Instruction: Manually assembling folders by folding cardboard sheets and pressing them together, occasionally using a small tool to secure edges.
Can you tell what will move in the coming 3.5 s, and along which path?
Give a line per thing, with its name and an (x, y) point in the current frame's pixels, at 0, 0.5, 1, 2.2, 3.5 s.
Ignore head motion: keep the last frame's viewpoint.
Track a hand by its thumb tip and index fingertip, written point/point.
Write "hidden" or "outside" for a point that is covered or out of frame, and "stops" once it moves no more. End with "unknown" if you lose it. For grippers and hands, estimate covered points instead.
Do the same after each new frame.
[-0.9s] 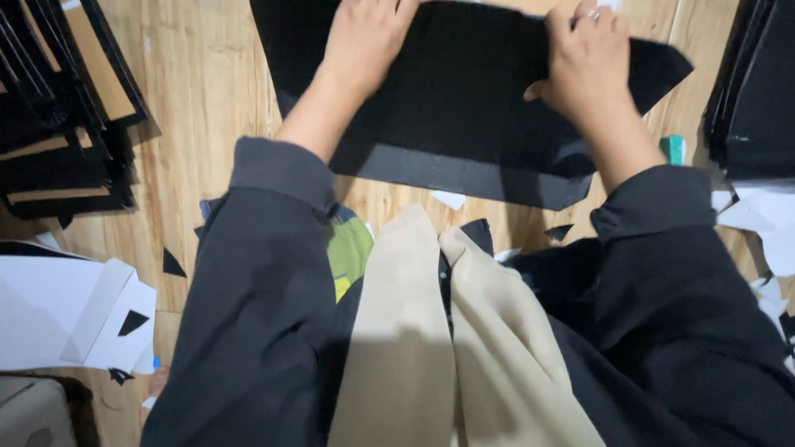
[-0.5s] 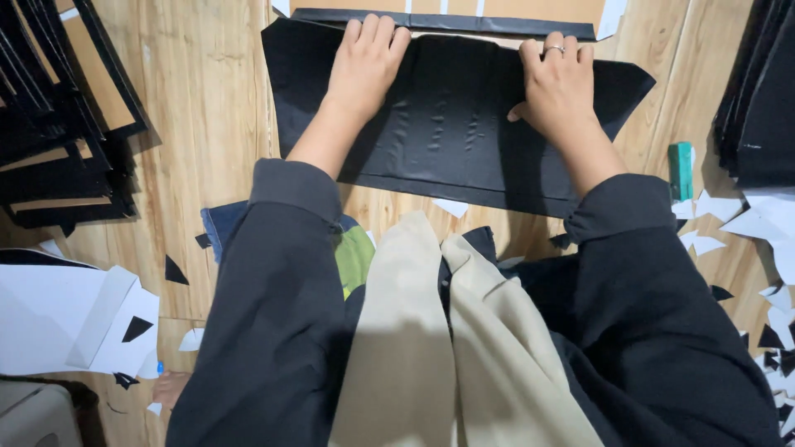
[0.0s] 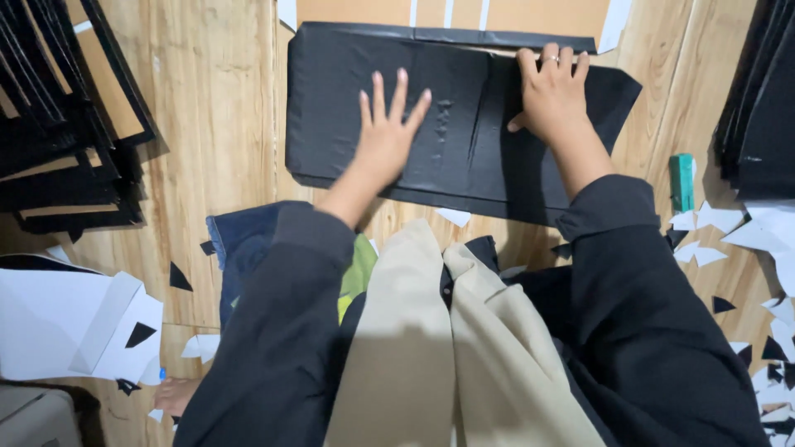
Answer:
brown cardboard folder panel with white stripes: (448, 15) (448, 15) (448, 15) outside (427, 221)
left hand: (395, 135)/(428, 94) (449, 194)/(463, 160) (422, 150)/(399, 115) (372, 120)/(327, 97) (373, 230)/(384, 219)
right hand: (512, 127)/(527, 54) (513, 136)/(518, 60) (483, 145)/(509, 123) outside (520, 256)/(488, 234)

